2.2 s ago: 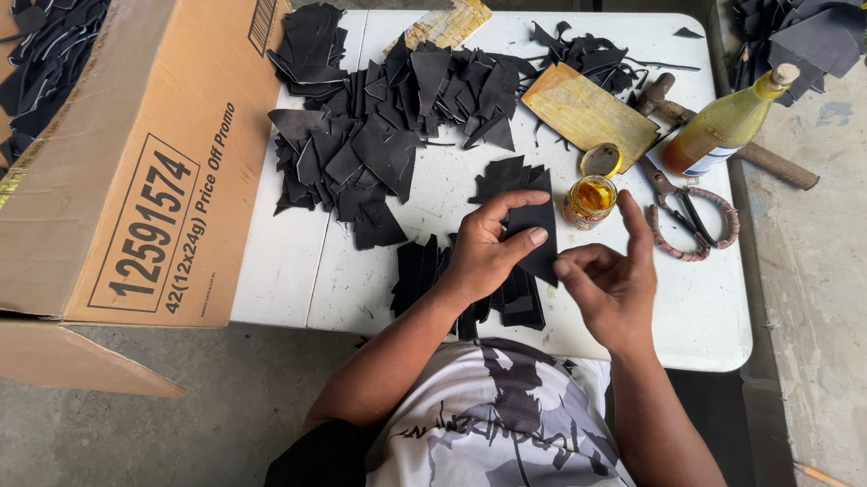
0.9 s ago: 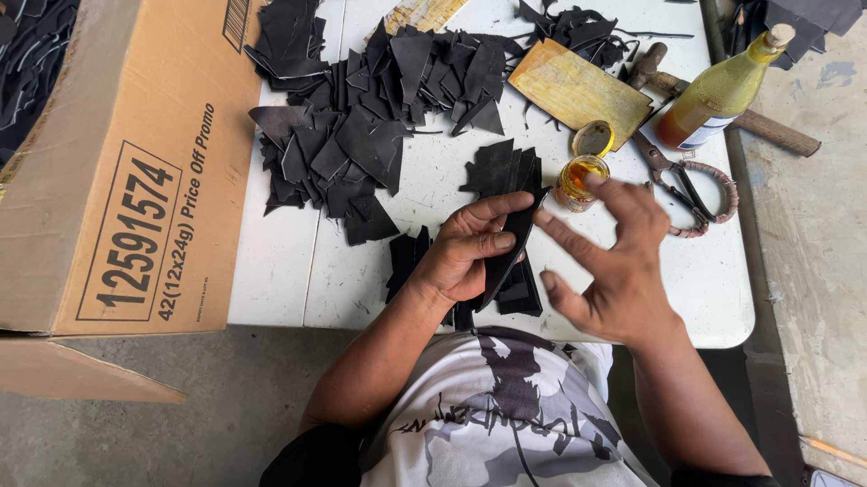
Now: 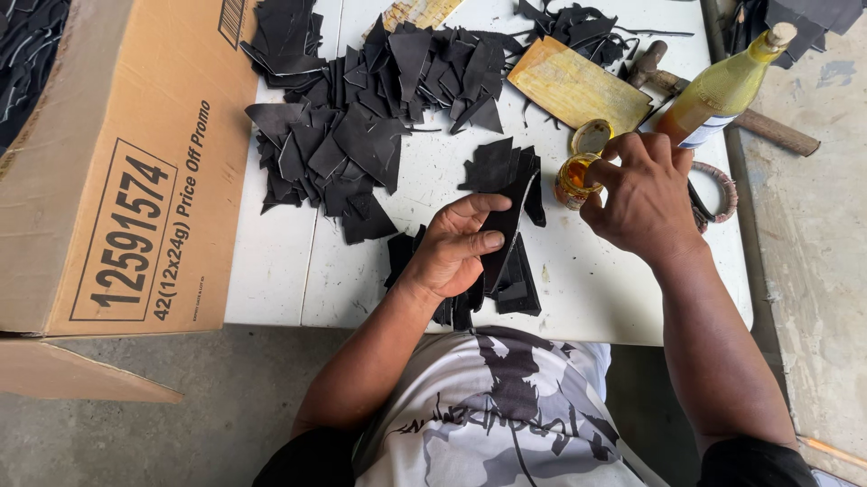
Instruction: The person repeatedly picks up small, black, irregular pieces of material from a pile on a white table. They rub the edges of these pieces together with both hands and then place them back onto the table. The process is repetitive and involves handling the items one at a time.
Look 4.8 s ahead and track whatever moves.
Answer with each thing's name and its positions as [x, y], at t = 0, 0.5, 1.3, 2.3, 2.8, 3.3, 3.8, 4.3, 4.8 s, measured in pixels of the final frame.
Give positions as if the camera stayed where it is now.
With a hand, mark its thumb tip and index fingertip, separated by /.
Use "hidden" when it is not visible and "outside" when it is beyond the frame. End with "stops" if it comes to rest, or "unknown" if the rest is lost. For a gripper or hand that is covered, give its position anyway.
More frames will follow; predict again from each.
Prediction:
black leather piece: [507, 223] [507, 219] [504, 218] [484, 168] stops
triangular black leather piece: [371, 143] [371, 143] [371, 143] [371, 143] [371, 143] [371, 143] [375, 140] [364, 137] [490, 192]
left hand: [501, 241]/[506, 201] [498, 239]/[514, 185] [499, 246]/[517, 176] [453, 169]/[461, 169] [405, 140]/[431, 128] [365, 154]/[334, 118] [363, 144]/[354, 116] [360, 130]/[352, 117] [478, 183]/[477, 171]
right hand: [591, 203]/[590, 181] [526, 299]/[522, 228] [534, 306]/[510, 280] [583, 260]/[612, 200] [598, 235]/[624, 186] [563, 204]/[578, 171] [561, 211]/[580, 174] [620, 203]/[644, 151] [521, 232]/[566, 154]

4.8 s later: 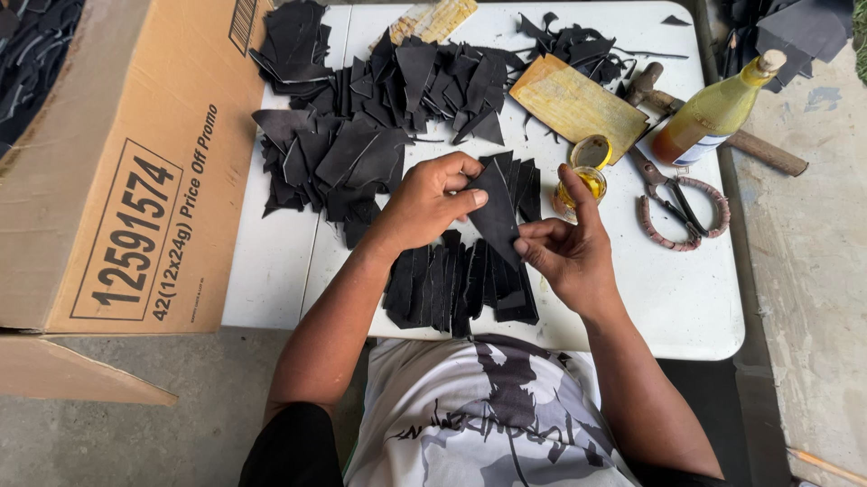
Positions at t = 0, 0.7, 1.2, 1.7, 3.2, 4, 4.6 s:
triangular black leather piece: [496, 206] [501, 191] [524, 189] [520, 218] [520, 226] [511, 223] [518, 220]
left hand: [483, 196]/[482, 185] [483, 183]/[461, 140] [509, 195]/[522, 172] [508, 229]/[522, 190] [506, 238]/[526, 196] [490, 239]/[507, 200] [500, 250]/[519, 192]
right hand: [522, 245]/[568, 172] [526, 239]/[575, 175] [530, 231]/[586, 180] [614, 261]/[593, 210] [533, 296]/[532, 251] [583, 223]/[587, 199] [535, 285]/[524, 235]

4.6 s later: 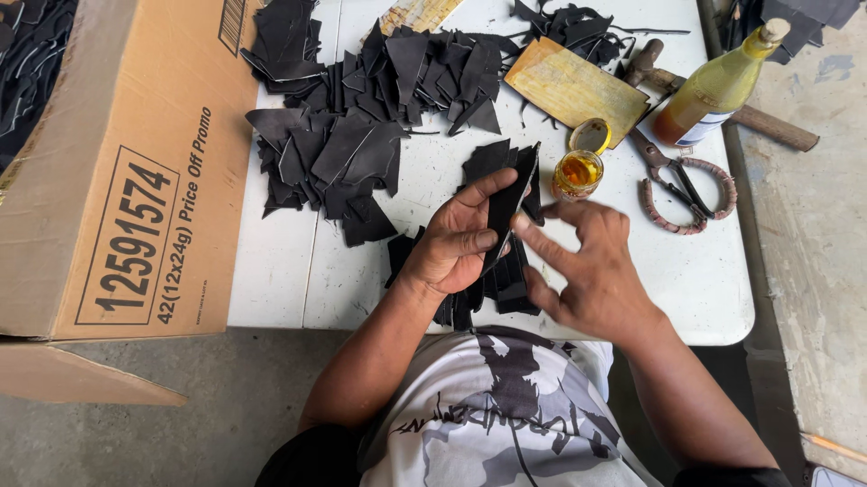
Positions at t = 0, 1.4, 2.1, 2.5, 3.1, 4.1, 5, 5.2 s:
triangular black leather piece: [505, 207] [514, 212] [518, 240] [493, 219] [402, 224] [386, 266] stops
black leather piece: [341, 146] [341, 146] [341, 146] [341, 146] [341, 146] [347, 136] [488, 219] [509, 242]
left hand: [494, 238]/[513, 177] [496, 249]/[520, 177] [494, 278]/[526, 210] [490, 236]/[484, 169] [396, 240]/[394, 239] [345, 150]/[329, 138] [484, 216]/[495, 178] [503, 243]/[523, 192]
right hand: [532, 272]/[516, 222] [528, 297]/[507, 268] [573, 235]/[574, 181] [592, 228]/[622, 163] [570, 251]/[585, 194] [563, 204]/[584, 171] [589, 269]/[576, 206] [568, 284]/[558, 204]

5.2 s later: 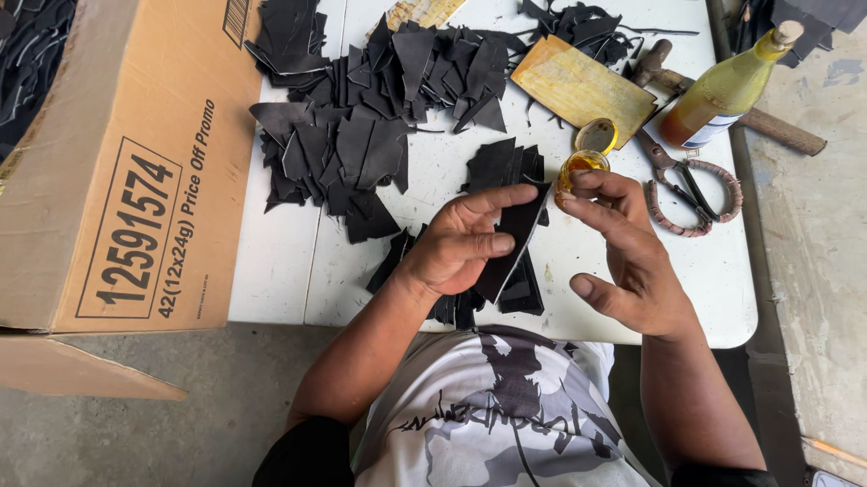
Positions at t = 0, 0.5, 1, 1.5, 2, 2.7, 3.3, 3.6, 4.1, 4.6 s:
black leather piece: [512, 243] [513, 242] [514, 224] [508, 220] [447, 229] [374, 269] stops
black leather strip: [354, 146] [354, 146] [354, 146] [354, 146] [354, 146] [354, 146] [354, 146] [355, 137] [405, 167] [493, 215]
left hand: [507, 245]/[527, 194] [509, 245]/[530, 198] [500, 252]/[529, 174] [496, 247]/[523, 170] [443, 237]/[444, 195] [350, 292]/[372, 290] [381, 180]/[366, 164] [377, 180]/[365, 168] [396, 167]/[385, 154] [490, 163]/[477, 129]
right hand: [571, 287]/[563, 206] [561, 292]/[548, 226] [534, 310]/[519, 261] [518, 328]/[501, 294] [562, 262]/[579, 201] [571, 247]/[593, 199] [571, 210]/[592, 176] [566, 211]/[586, 174] [605, 222]/[622, 176] [521, 229]/[574, 154]

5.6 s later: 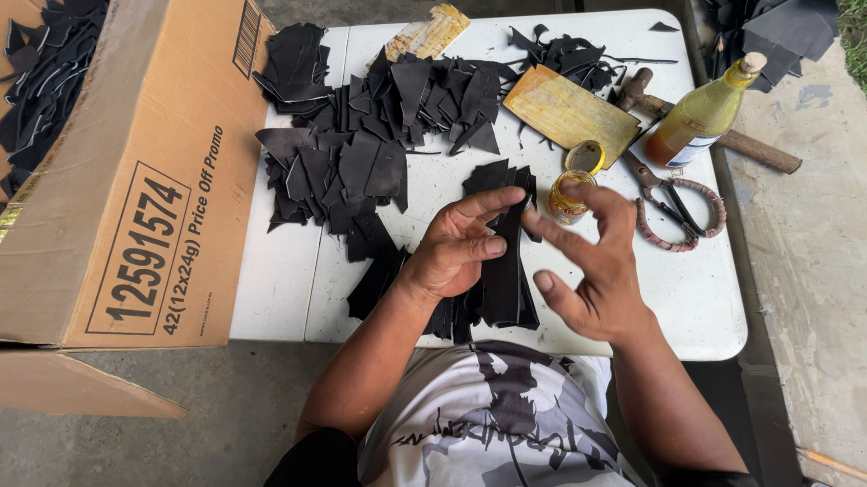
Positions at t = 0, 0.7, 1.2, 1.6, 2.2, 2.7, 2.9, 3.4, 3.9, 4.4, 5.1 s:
black leather strip: [504, 257] [504, 254] [502, 227] [494, 211] [499, 224] [498, 253] [484, 243] [463, 194] [473, 186] stops
left hand: [500, 249]/[517, 196] [513, 254]/[516, 210] [509, 258]/[512, 198] [501, 249]/[502, 179] [490, 258]/[509, 189] [499, 285]/[516, 218] [488, 261]/[479, 190] [446, 200]/[456, 196] [418, 179]/[446, 165] [391, 177]/[375, 153] [405, 156]/[403, 151]
right hand: [536, 275]/[536, 218] [530, 281]/[568, 217] [541, 295]/[530, 228] [526, 301]/[526, 254] [520, 346]/[506, 293] [549, 243]/[556, 186] [579, 242]/[597, 183] [606, 261]/[632, 199] [582, 244]/[605, 202] [554, 221]/[567, 187] [556, 228]/[566, 193]

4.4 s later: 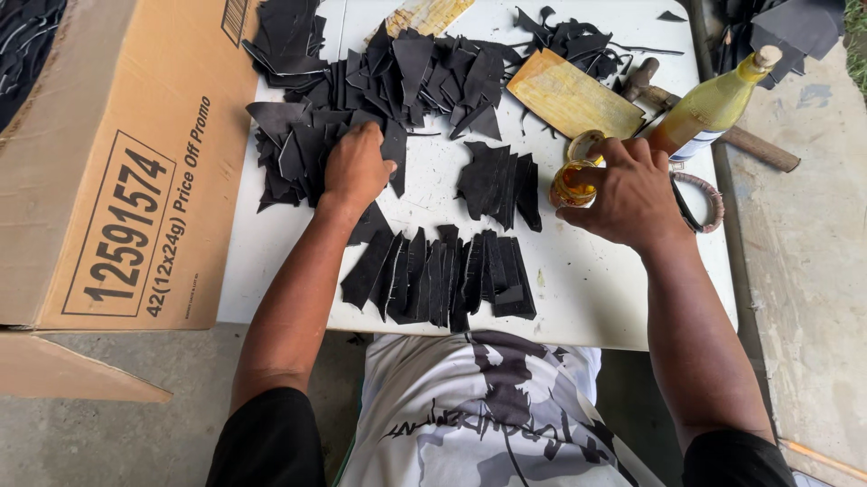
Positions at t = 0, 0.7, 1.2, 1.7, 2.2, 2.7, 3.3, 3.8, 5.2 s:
long black leather piece: [394, 149] [399, 161] [413, 156] [550, 199] [553, 239] [554, 259] [548, 252] [532, 241] [528, 170]
left hand: [394, 162]/[377, 136] [408, 141]/[406, 135] [417, 151]/[415, 115] [508, 217]/[492, 183] [527, 242]/[542, 194] [518, 254]/[540, 200] [512, 247]/[539, 195] [508, 237]/[514, 206] [503, 228]/[504, 169]
right hand: [561, 215]/[576, 182] [562, 222]/[574, 187] [611, 226]/[628, 190] [569, 208]/[640, 146] [643, 231]/[630, 169] [581, 270]/[586, 205] [560, 267]/[567, 222] [588, 215]/[593, 188] [533, 297]/[528, 211]

